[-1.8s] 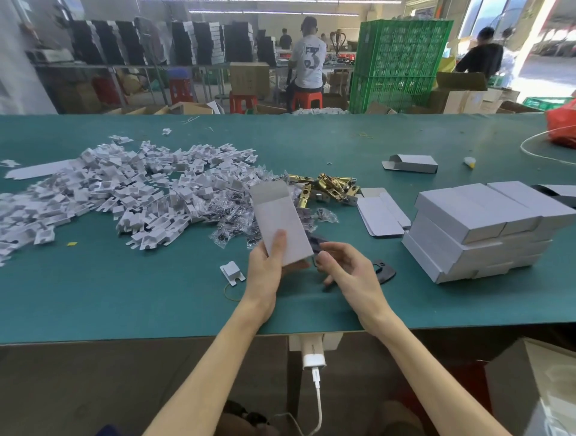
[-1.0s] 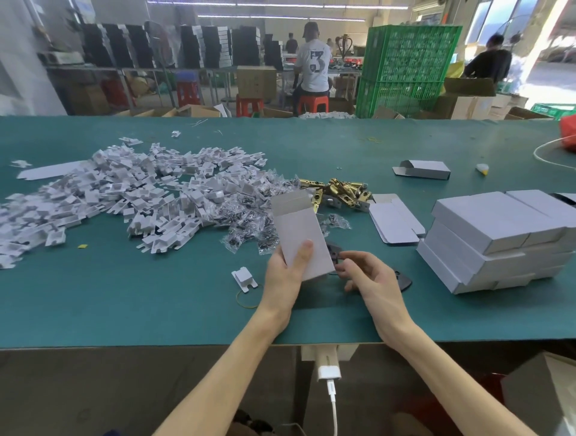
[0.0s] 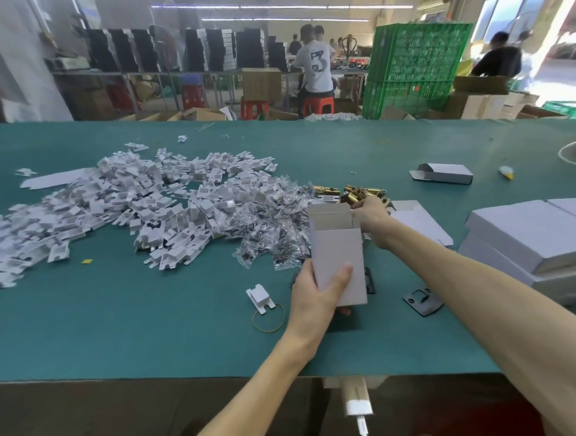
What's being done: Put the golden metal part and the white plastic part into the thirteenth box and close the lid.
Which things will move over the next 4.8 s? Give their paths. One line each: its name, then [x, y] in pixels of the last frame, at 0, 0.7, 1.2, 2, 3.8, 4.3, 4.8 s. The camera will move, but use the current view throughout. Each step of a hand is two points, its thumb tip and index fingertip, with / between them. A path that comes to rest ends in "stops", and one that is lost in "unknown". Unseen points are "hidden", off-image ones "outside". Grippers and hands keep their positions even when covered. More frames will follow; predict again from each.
white cardboard box: [337, 256] [342, 253] [344, 268] [344, 272] hidden hidden [324, 258]
golden metal latch: [358, 200] [399, 177] [350, 218] hidden hidden hidden hidden
left hand: [348, 264]/[337, 258] [355, 269]/[340, 254] [359, 279]/[346, 261] [359, 278]/[346, 263] unknown
right hand: [344, 220]/[347, 216] [375, 176]/[397, 168] [319, 218]/[364, 197] [313, 232]/[346, 242] [267, 270]/[260, 268] [257, 256]/[247, 251] [355, 178]/[348, 170]

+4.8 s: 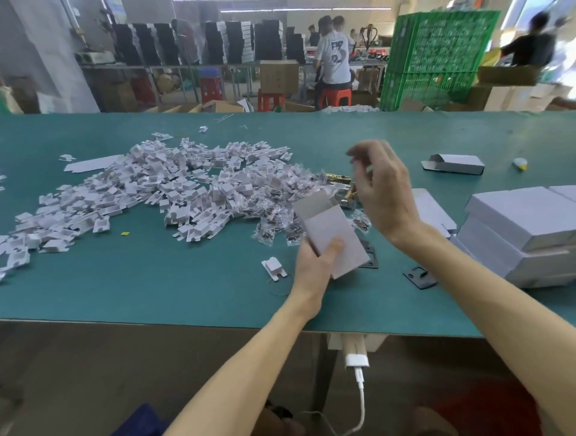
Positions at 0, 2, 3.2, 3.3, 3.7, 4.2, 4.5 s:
white cardboard box: [331, 235] [343, 251] [334, 237] stops
black metal plate: hidden [371, 258] [371, 255] [372, 254] [366, 253] [375, 295] [392, 319]
left hand: [342, 237]/[331, 234] [340, 237]/[334, 238] [331, 232]/[324, 234] [332, 232]/[324, 234] stops
right hand: [360, 161]/[354, 154] [308, 206]/[313, 190] [358, 270]/[363, 242] [359, 266]/[363, 245] [368, 265]/[370, 259] [366, 330]/[370, 286] [392, 323]/[381, 311]

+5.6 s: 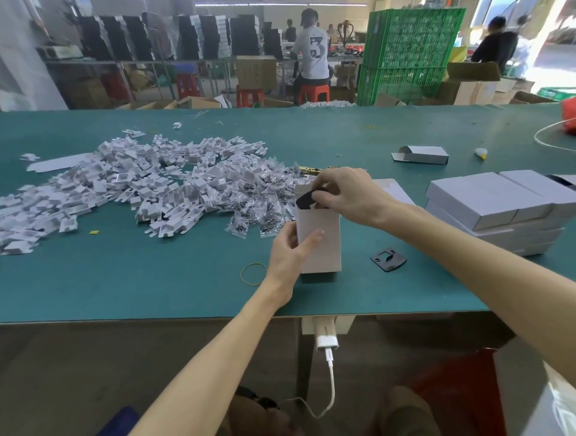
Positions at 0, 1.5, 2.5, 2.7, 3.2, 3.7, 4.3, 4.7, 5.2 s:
white cardboard box: [320, 234] [293, 224] [306, 227] [305, 227] [320, 255] [318, 262] [345, 246] [347, 250] [340, 253]
left hand: [321, 232]/[314, 226] [288, 220]/[286, 224] [304, 218]/[280, 195] [302, 219]/[282, 193] [309, 225]/[311, 228] [307, 231]/[295, 202] [314, 228]/[311, 236] [317, 236]/[318, 226] [311, 236]/[313, 227]
right hand: [315, 194]/[314, 193] [307, 210]/[307, 203] [309, 191]/[309, 198] [316, 211]/[319, 196] [328, 224]/[323, 223] [324, 229]/[323, 227] [358, 229]/[367, 225] [370, 226]/[367, 231] [360, 232]/[360, 235]

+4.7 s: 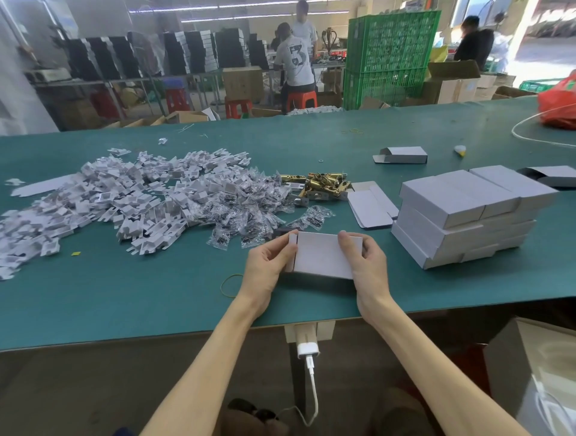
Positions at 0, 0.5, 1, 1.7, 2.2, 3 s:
white cardboard box: [324, 255] [318, 259] [315, 260] [312, 257] [387, 244] [380, 245]
black metal plate: [370, 264] [370, 264] [370, 264] [370, 264] [370, 264] [313, 261]
left hand: [294, 243]/[296, 234] [289, 244]/[292, 235] [287, 246]/[292, 231] [290, 258]/[291, 230] [354, 261]/[355, 236] [313, 274]/[309, 258]
right hand: [343, 231]/[343, 235] [335, 237]/[336, 240] [333, 238]/[336, 245] [294, 285]/[321, 230] [378, 252]/[407, 232] [374, 255]/[397, 245]

